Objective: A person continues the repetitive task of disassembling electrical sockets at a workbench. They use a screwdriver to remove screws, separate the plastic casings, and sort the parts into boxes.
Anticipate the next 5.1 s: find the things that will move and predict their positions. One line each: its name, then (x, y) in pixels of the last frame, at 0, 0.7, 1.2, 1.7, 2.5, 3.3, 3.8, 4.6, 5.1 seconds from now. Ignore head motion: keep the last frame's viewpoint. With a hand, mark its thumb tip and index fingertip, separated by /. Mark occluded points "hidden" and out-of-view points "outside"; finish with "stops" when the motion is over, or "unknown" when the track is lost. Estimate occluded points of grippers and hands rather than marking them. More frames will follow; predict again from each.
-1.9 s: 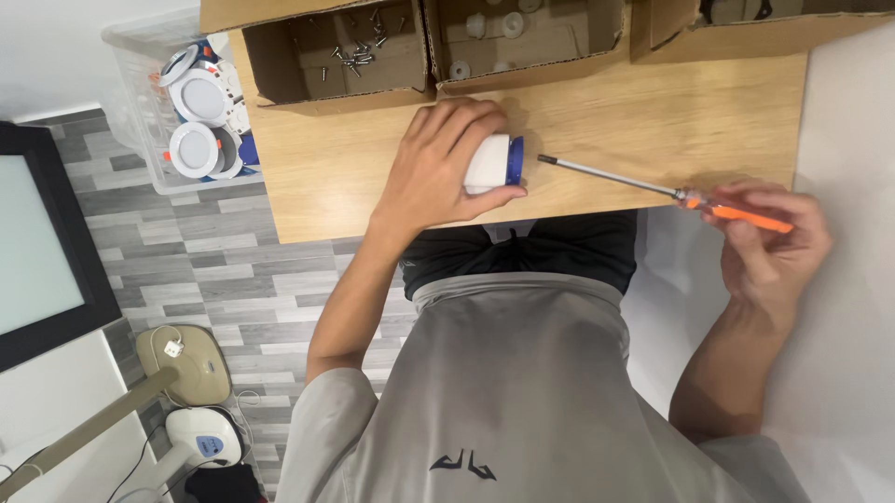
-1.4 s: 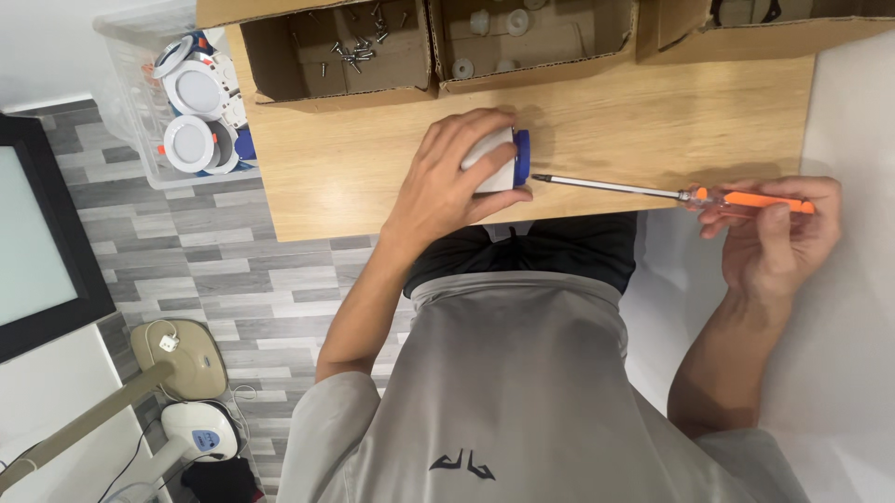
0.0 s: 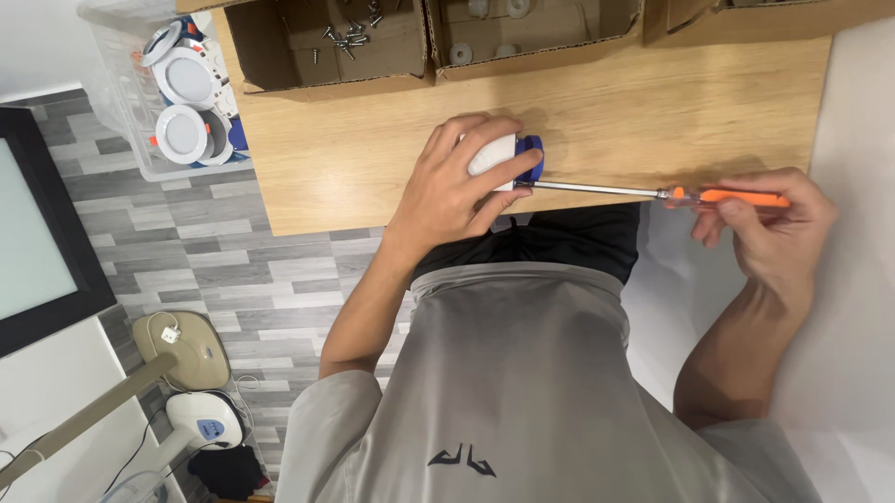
right hand: (726, 197)/(729, 187) (717, 200)/(720, 194) (712, 191)/(705, 189) (736, 200)/(717, 181) (722, 191)/(708, 193) (711, 210)/(726, 196) (708, 205)/(723, 195) (715, 212)/(738, 192) (720, 205)/(731, 196)

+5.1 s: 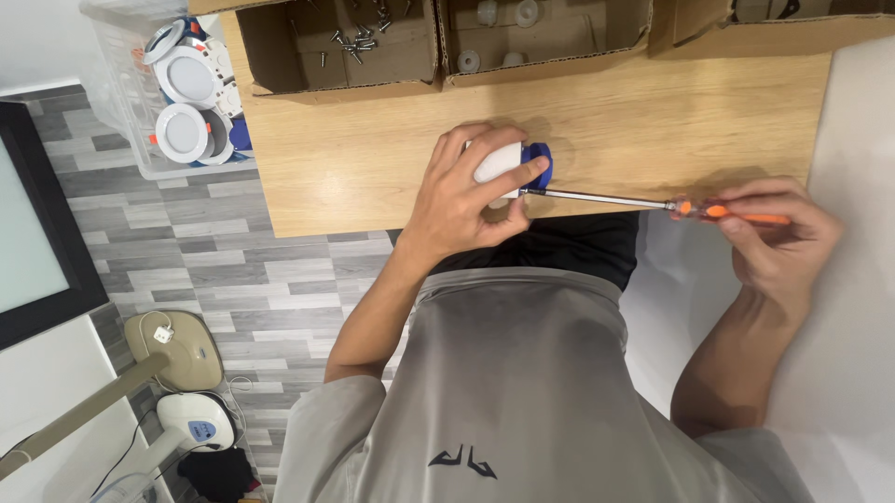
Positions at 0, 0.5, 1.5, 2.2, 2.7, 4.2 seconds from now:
orange-handled screwdriver: (666, 205) (663, 209) (685, 206) (709, 183) (707, 193) (661, 203)
small silver screw: (524, 191) (527, 191) hidden (330, 82) hidden hidden
left hand: (517, 191)/(542, 164) (520, 188)/(542, 164) (515, 186)/(518, 175) (484, 172)/(473, 136) (544, 201)/(518, 139) (535, 189)/(531, 169)
right hand: (721, 214)/(732, 206) (728, 213)/(725, 201) (753, 233)/(759, 222) (785, 227)/(783, 209) (809, 212)/(799, 197) (729, 200)/(724, 214)

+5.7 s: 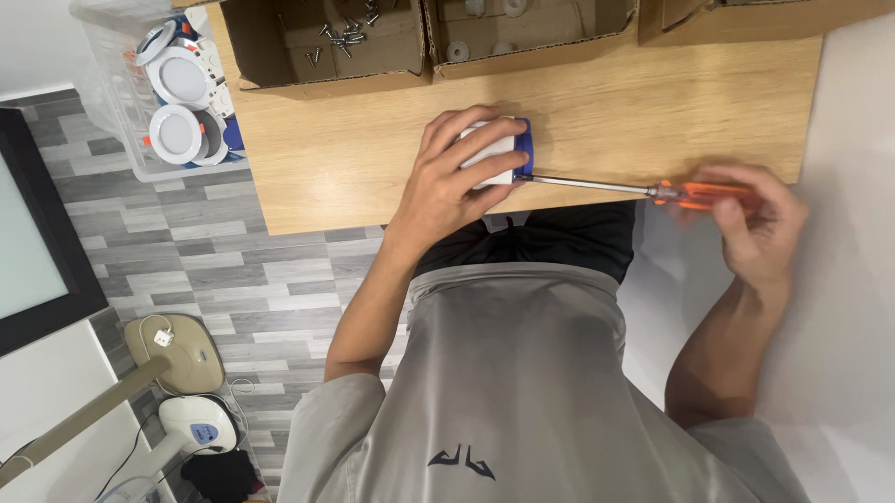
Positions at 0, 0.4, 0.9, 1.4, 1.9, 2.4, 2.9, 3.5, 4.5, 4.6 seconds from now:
right hand: (718, 200)/(707, 171) (691, 205)/(717, 190) (701, 193)/(714, 184) (701, 196)/(708, 181) (706, 185)/(697, 182) (729, 182)/(703, 181) (708, 212)/(714, 185) (708, 213)/(721, 193) (690, 209)/(708, 195) (687, 213)/(717, 200)

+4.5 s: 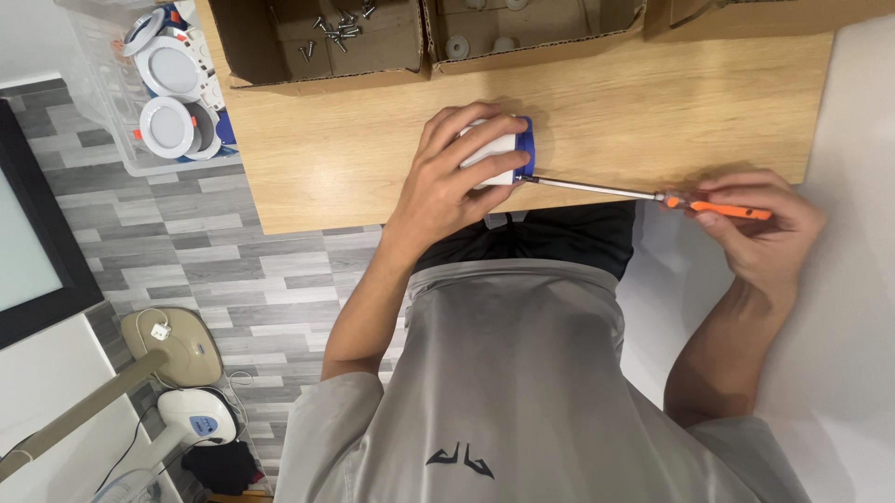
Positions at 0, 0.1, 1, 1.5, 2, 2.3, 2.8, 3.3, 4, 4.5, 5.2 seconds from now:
orange-handled screwdriver: (653, 197) (654, 195) (657, 192) (660, 201) (672, 207) (685, 206) (685, 161) (659, 147) (647, 145) (637, 154) (637, 154)
white plastic socket casing: (489, 151) (489, 150) (488, 148) (487, 148) (485, 149) (482, 145) (485, 152) (499, 149) (498, 163) (497, 184) (515, 170)
blue socket with black terminal block: (524, 147) (524, 146) (525, 146) (523, 147) (520, 146) (519, 144) (523, 152) (522, 154) (525, 156) (522, 172) (511, 177)
small silver screw: (520, 177) (520, 177) (520, 178) (519, 178) (521, 174) (525, 178) (348, 40) hidden hidden hidden hidden
left hand: (521, 169)/(522, 159) (523, 169)/(522, 159) (516, 182)/(523, 164) (510, 175)/(520, 166) (523, 172)/(519, 160) (525, 178)/(524, 178) (350, 35)/(340, 52) (538, 204)/(549, 103) (536, 182)/(549, 113) (555, 210)/(556, 128) (535, 228)/(543, 154)
right hand: (694, 210)/(712, 196) (690, 214)/(721, 201) (703, 217)/(715, 180) (715, 215)/(727, 203) (725, 233)/(739, 221) (741, 234)/(758, 219) (739, 190)/(756, 177) (696, 164)/(720, 157) (667, 156)/(696, 145) (540, 201)/(562, 160) (524, 209)/(555, 143)

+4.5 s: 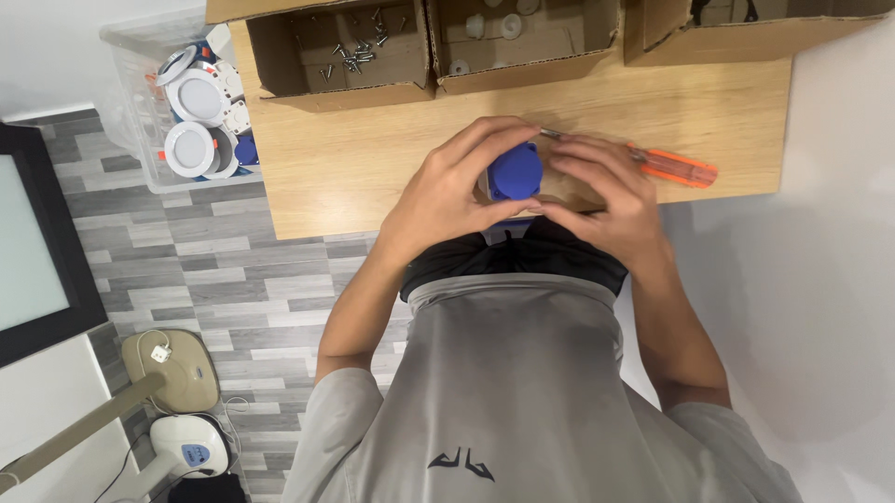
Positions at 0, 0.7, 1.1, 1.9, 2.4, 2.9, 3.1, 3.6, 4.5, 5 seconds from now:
orange-handled screwdriver: (625, 154) (625, 154) (625, 154) (625, 154) (625, 154) (625, 154) (625, 154) (614, 150) (605, 204) (554, 211)
white plastic socket casing: (492, 182) (509, 175) stops
blue socket with black terminal block: (515, 172) (504, 175) (520, 187) (523, 191) (439, 163) (427, 174) (421, 168) (415, 166) (469, 119) (491, 123)
thin black rubber gasket: hidden hidden (534, 185) (539, 188) (620, 150) hidden hidden hidden hidden hidden
left hand: (545, 207)/(543, 130) (526, 216)/(531, 150) (531, 227)/(533, 172) (531, 232)/(531, 180) (443, 203)/(426, 150) (393, 192)/(415, 146) (377, 179)/(412, 139) (359, 149)/(417, 118) (442, 107)/(472, 72) (463, 102)/(494, 87)
right hand: (532, 200)/(551, 163) (517, 205)/(544, 146) (564, 177)/(553, 147) (566, 166)/(557, 169) (667, 140)/(660, 137) unknown

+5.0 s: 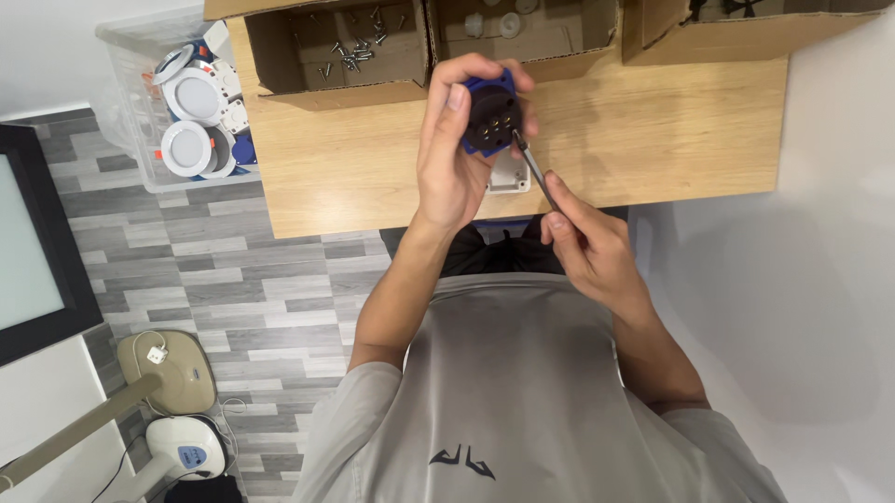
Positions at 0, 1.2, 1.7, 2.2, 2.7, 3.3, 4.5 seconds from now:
orange-handled screwdriver: (554, 205) (556, 213) (546, 207) (544, 213) (542, 207) (544, 192) (611, 161)
blue socket with black terminal block: (491, 116) (512, 124) (504, 122) (512, 127) (497, 122) (505, 119) (424, 128)
left hand: (462, 95)/(494, 80) (482, 100)/(507, 92) (472, 93)/(500, 90) (478, 99)/(507, 96) (463, 96)/(492, 90) (470, 98)/(496, 86) (386, 148)/(406, 94)
right hand: (556, 219)/(551, 177) (562, 228)/(556, 184) (547, 214)/(546, 179) (546, 224)/(544, 185) (544, 215)/(541, 181) (557, 202)/(547, 180) (630, 172)/(602, 149)

